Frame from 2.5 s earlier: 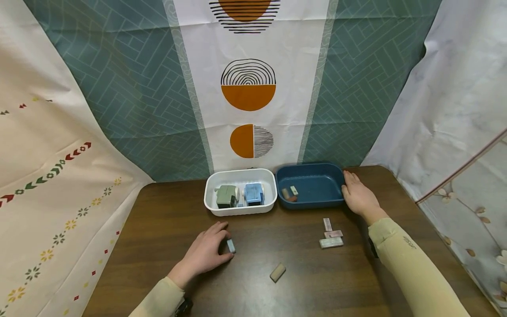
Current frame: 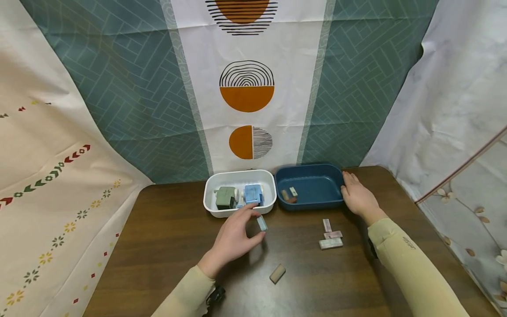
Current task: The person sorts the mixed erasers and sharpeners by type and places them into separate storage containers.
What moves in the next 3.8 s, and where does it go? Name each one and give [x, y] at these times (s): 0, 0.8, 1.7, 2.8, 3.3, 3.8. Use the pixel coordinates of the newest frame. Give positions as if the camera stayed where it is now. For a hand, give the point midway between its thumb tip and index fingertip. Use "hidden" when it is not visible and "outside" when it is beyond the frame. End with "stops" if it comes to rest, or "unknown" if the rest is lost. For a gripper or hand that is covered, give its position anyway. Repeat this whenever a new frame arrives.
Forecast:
small light blue eraser: [262, 224] [282, 212] [287, 203] [303, 190] [300, 198] [300, 198]
left hand: [260, 226] [280, 213] [286, 203] [302, 189] stops

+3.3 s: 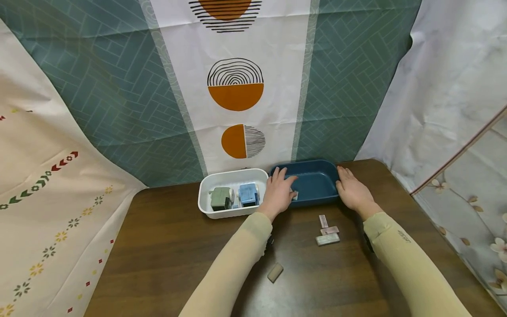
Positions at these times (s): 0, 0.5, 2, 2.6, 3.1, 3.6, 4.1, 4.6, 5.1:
left hand: [295, 185] [293, 186] [279, 208] [278, 242] [274, 265] [272, 270] [275, 273] stops

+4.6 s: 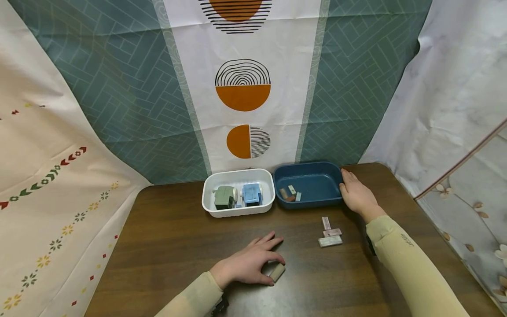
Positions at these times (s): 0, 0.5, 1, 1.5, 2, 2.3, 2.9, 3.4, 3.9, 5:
tan eraser: [277, 272] [277, 272] [277, 271] [278, 268] [279, 264] [279, 263] [283, 254] [288, 235] [291, 226] [295, 199]
left hand: [278, 275] [277, 275] [275, 275] [276, 272] [277, 268] [278, 267] [282, 256] [287, 239] [290, 229] [294, 202]

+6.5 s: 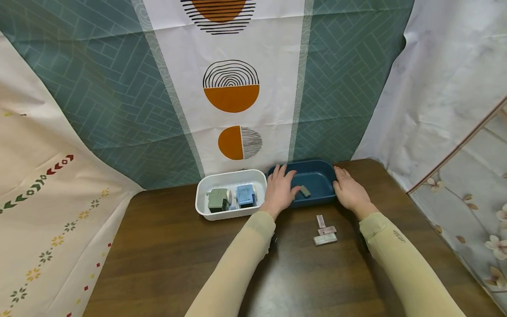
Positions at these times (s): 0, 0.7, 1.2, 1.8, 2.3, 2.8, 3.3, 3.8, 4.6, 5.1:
left hand: [296, 180] [293, 181] [296, 185] [299, 192] [308, 203] [314, 219] [320, 234] [319, 234] [322, 238] [325, 242]

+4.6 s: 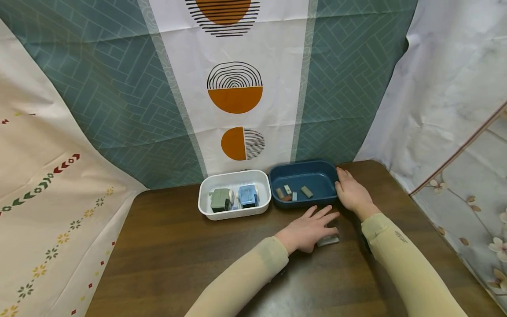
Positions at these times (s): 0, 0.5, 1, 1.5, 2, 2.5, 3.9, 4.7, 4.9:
long white eraser: [327, 240] [329, 241] [329, 241] [329, 241] [327, 241] [324, 238] [300, 224] [292, 215] [291, 208]
left hand: [323, 238] [327, 243] [326, 242] [325, 242] [325, 241] [324, 238] [300, 225] [291, 216] [290, 209]

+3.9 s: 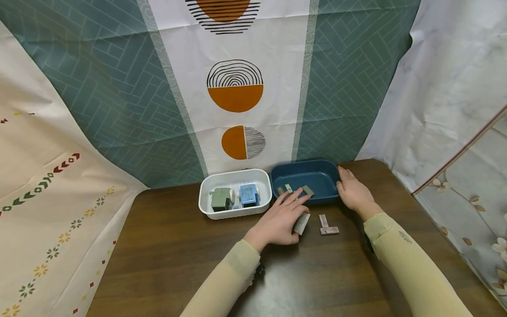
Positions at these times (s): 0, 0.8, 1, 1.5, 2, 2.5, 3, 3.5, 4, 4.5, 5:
long white eraser: [301, 224] [293, 214] [292, 208] [292, 185] [293, 178] [296, 175] [302, 184] stops
left hand: [301, 224] [292, 216] [291, 209] [291, 185] [291, 179] [293, 176] [292, 170] [292, 175] [294, 177] [304, 191] [305, 203]

